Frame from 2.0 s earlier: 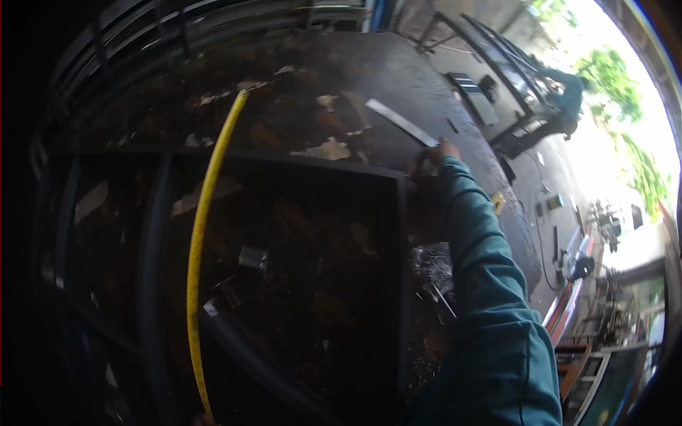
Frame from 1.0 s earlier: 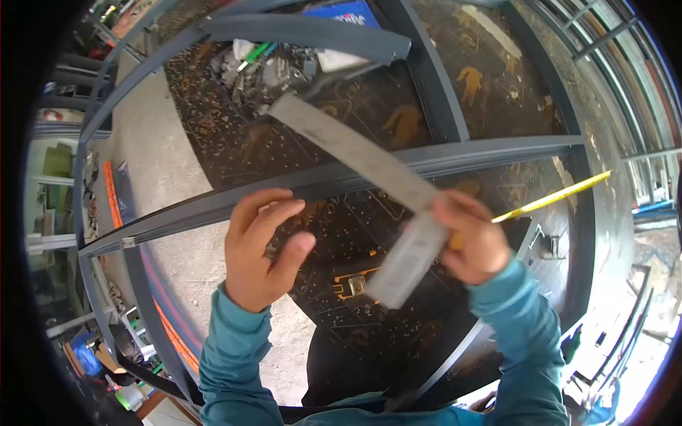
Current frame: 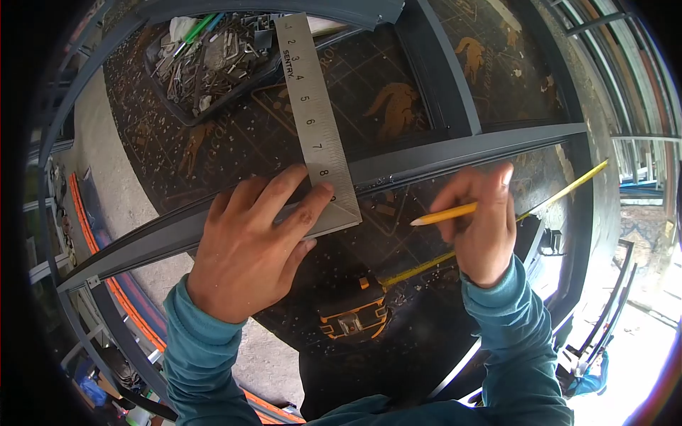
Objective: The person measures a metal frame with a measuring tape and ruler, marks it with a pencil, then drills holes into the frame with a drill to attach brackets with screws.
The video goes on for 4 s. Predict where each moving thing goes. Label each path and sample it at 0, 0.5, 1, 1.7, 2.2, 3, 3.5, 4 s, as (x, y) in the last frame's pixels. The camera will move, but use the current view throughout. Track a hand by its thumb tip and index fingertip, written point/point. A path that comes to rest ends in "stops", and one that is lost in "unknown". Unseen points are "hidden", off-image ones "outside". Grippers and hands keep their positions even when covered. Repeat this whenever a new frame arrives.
steel try square: (322, 149) (322, 148) (326, 147) (325, 146) (260, 191) (317, 217) (211, 147) (223, 103)
yellow pencil: (448, 214) (399, 189) (398, 227) (405, 243) hidden hidden (468, 291) (500, 277)
left hand: (295, 247)/(323, 192) (297, 248)/(324, 190) (298, 248)/(323, 193) (299, 246)/(321, 193) (275, 285)/(256, 259) (265, 306)/(273, 285) (192, 240)/(184, 201) (361, 337)/(350, 283)
right hand: (493, 167)/(426, 197) (393, 186)/(389, 169) (378, 221)/(374, 215) (389, 226)/(383, 216) (392, 215)/(362, 165) (562, 226)/(554, 202) (444, 290)/(456, 250) (513, 237)/(501, 237)

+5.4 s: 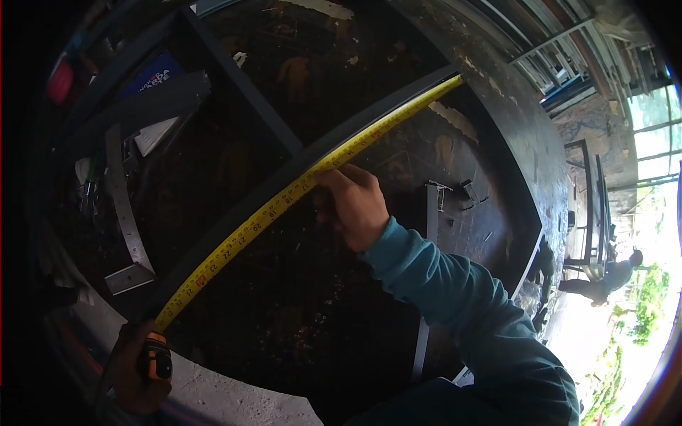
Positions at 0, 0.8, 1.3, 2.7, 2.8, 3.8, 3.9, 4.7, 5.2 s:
orange and black tape measure: (155, 359) (165, 356) (166, 355) (356, 340) (343, 326) (334, 326) (332, 326) (330, 340) (330, 340)
yellow pencil: hidden (341, 206) (340, 205) hidden hidden (512, 284) (512, 284) hidden hidden
short dark gray metal crossbar: (243, 82) (243, 82) (243, 82) (243, 82) (243, 82) (243, 82) (243, 82) (243, 82) (216, 68)
left hand: (167, 371)/(147, 323) (164, 383)/(149, 324) (168, 383)/(150, 323) (393, 360)/(362, 315) (371, 339)/(355, 307) (366, 338)/(343, 311) (365, 338)/(339, 311) (343, 354)/(299, 330) (291, 356)/(265, 340)
right hand: (321, 173)/(314, 178) (318, 168)/(316, 173) (319, 167)/(317, 173) (499, 285)/(510, 259) (493, 287)/(510, 261) (552, 321)/(553, 316) (550, 313)/(551, 308) (466, 192)/(468, 176) (278, 149)/(299, 136)

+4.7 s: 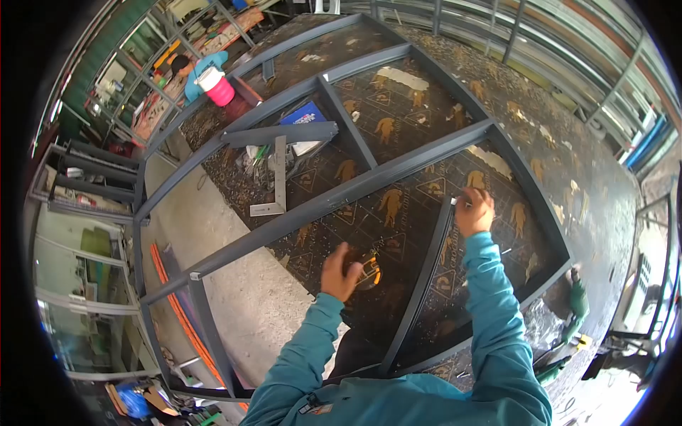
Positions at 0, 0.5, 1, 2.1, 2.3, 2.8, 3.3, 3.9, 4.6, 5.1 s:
small metal bracket: (488, 212) (488, 212) (488, 212) (488, 212) (490, 196) (482, 207) (495, 212) (503, 224) (420, 182) (392, 181)
short dark gray metal crossbar: (347, 122) (341, 121) (359, 113) (359, 124) stops
left hand: (363, 268)/(347, 244) (337, 264)/(329, 254) stops
right hand: (461, 198)/(464, 189) (365, 164)/(378, 160) (402, 141)/(411, 136) (422, 175)/(428, 160) (485, 198)/(487, 184) (480, 214)/(483, 192) (470, 218)/(466, 201) (494, 227)/(503, 211) (409, 185)/(422, 181) (378, 180)/(390, 180)

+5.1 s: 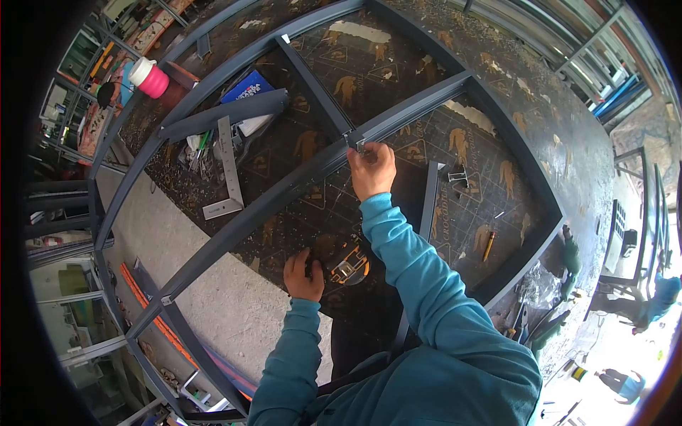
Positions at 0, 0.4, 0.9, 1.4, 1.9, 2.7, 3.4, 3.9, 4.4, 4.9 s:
small metal bracket: (362, 149) (363, 149) (488, 204) (528, 233) (477, 172) stops
small metal bracket: hidden hidden hidden hidden hidden hidden (221, 127) (273, 118) (348, 152) (346, 144)
left hand: (314, 263)/(307, 249) (315, 263)/(308, 249) (314, 262)/(309, 249) (310, 260)/(305, 246) (308, 260)/(304, 246) (310, 259)/(303, 250) (240, 145)/(236, 139) (264, 130)/(259, 119) (361, 164)/(351, 149) (357, 154)/(355, 135)
right hand: (351, 153)/(366, 150) (361, 158)/(374, 158) (491, 213)/(498, 211) (538, 259)/(543, 255) (569, 306)/(575, 296) (540, 312)/(545, 305) (546, 312)/(552, 306) (546, 334)/(552, 329) (546, 323)/(550, 318) (545, 322)/(548, 318)

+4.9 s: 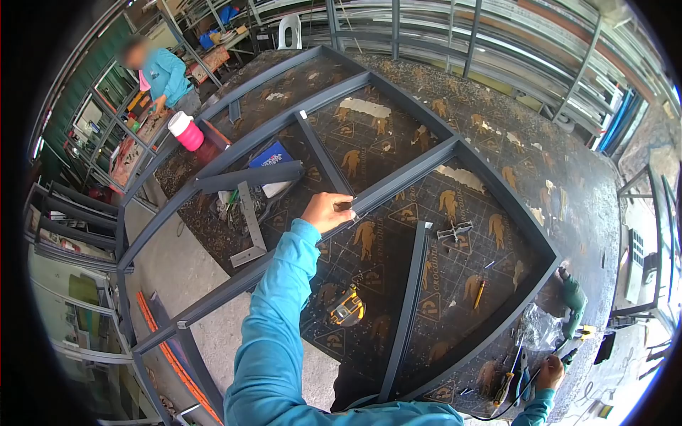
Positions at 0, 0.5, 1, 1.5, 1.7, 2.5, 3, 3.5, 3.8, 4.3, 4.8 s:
green electric drill: (554, 367) (551, 374) (555, 374) (554, 382) (578, 394) (322, 325) (317, 299) (331, 275) (431, 324) (555, 367) (540, 371)
small metal bracket: (343, 207) (307, 241) (308, 242) (306, 243) (302, 245) hidden hidden (301, 247) (299, 248) (294, 251) (291, 248)
left hand: (351, 215)/(350, 199) (312, 246)/(307, 232) (313, 248)/(298, 233) (313, 250)/(295, 234) (309, 251)/(292, 235) (305, 254)/(297, 246) (306, 252)/(296, 245) (305, 253)/(295, 245) (303, 249)/(290, 240) (300, 249)/(293, 236) (298, 252)/(285, 238)
right hand: (546, 363)/(550, 358) (553, 370)/(557, 364) (546, 382)/(568, 371) (550, 392)/(570, 373) (580, 398)/(598, 384) (402, 378)/(387, 350) (323, 328)/(311, 306) (346, 304)/(337, 281) (432, 366)/(435, 332) (543, 380)/(572, 367) (580, 299)/(591, 285)

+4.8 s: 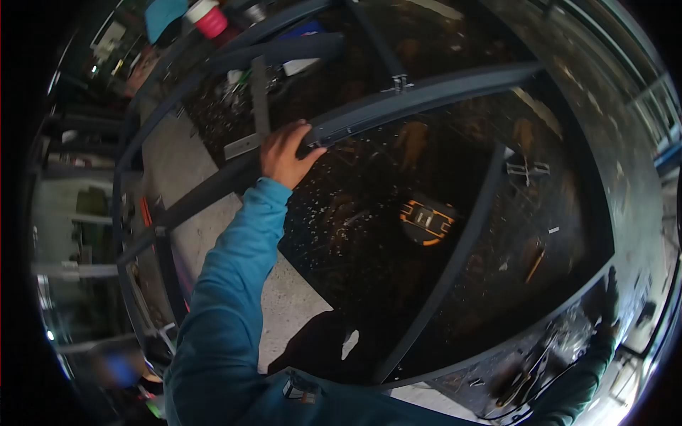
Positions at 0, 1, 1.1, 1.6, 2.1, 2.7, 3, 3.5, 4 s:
green electric drill: (564, 390) (542, 385) stops
green electric drill: (607, 304) hidden outside (347, 245) (341, 244) (340, 241) (342, 238) (337, 223) (333, 219)

